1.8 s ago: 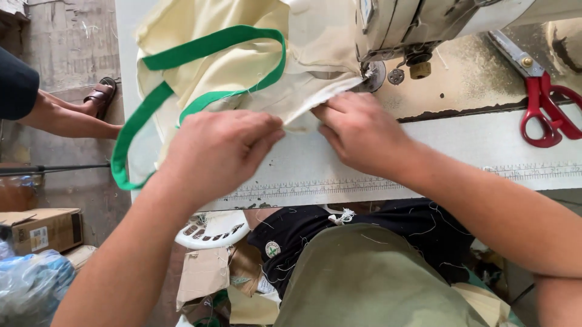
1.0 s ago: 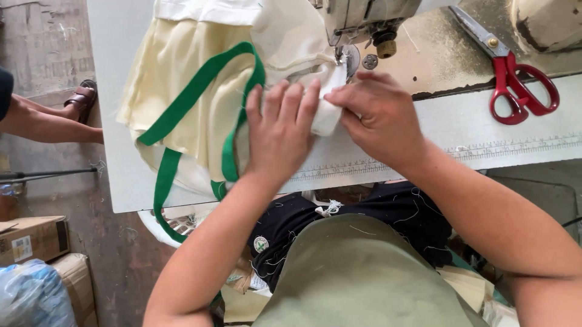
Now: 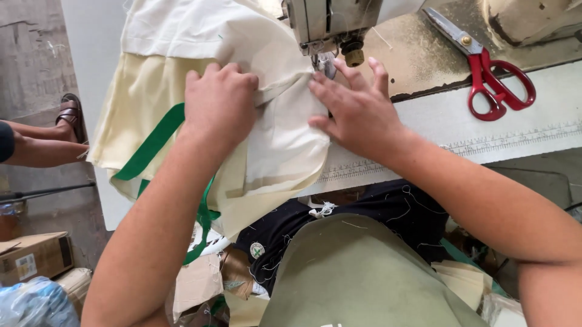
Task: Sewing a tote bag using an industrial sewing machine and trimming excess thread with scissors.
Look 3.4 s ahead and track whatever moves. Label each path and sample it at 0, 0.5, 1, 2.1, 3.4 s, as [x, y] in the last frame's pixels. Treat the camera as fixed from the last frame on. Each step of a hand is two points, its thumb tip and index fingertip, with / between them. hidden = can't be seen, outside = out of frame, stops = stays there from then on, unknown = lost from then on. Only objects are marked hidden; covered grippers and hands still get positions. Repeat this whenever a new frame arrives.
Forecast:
cream and white tote bag with green handles: [214, 95] [213, 104] [209, 114] [220, 105] [224, 101]
left hand: [240, 97]/[246, 94] [260, 63]/[267, 62] [309, 124]/[310, 115] [328, 170]/[324, 135] [313, 105]/[319, 83]
right hand: [310, 118]/[309, 86] [308, 125]/[312, 86] [308, 75]/[298, 70] [314, 118]/[313, 114] [322, 143]/[330, 128]

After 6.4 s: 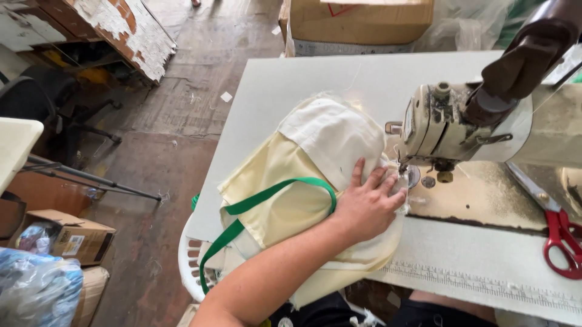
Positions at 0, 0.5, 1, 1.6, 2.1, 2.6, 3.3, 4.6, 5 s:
cream and white tote bag with green handles: [309, 191] [311, 189] [310, 177] [321, 180] [313, 191] [304, 184] [329, 195] [328, 196] [338, 198]
left hand: [394, 210]/[405, 194] [396, 212]/[406, 193] [393, 211]/[404, 187] [395, 209]/[406, 190] [379, 215]/[406, 184] [351, 182]/[357, 180] [383, 165]/[354, 162] [385, 190]/[377, 166] [370, 185]/[382, 181]

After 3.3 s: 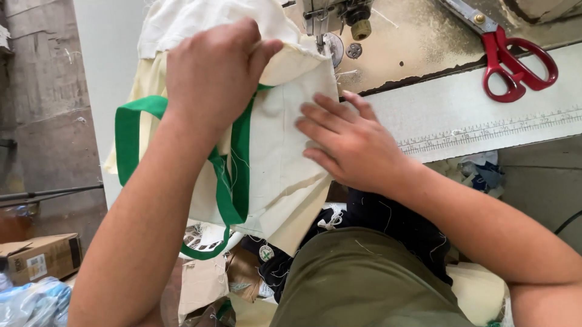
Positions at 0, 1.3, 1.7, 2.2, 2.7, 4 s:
cream and white tote bag with green handles: [232, 114] [234, 115] [241, 112] [237, 112] [235, 111] [228, 96]
left hand: [281, 47]/[245, 57] [296, 80]/[275, 52] [276, 81]/[289, 70] [315, 97]/[321, 90] [312, 124]/[330, 103] [314, 117]/[326, 76]
right hand: [307, 152]/[301, 125] [320, 116]/[319, 121] [318, 209]/[308, 210] [326, 156]/[329, 123] [320, 156]/[330, 121] [317, 137]/[336, 98]

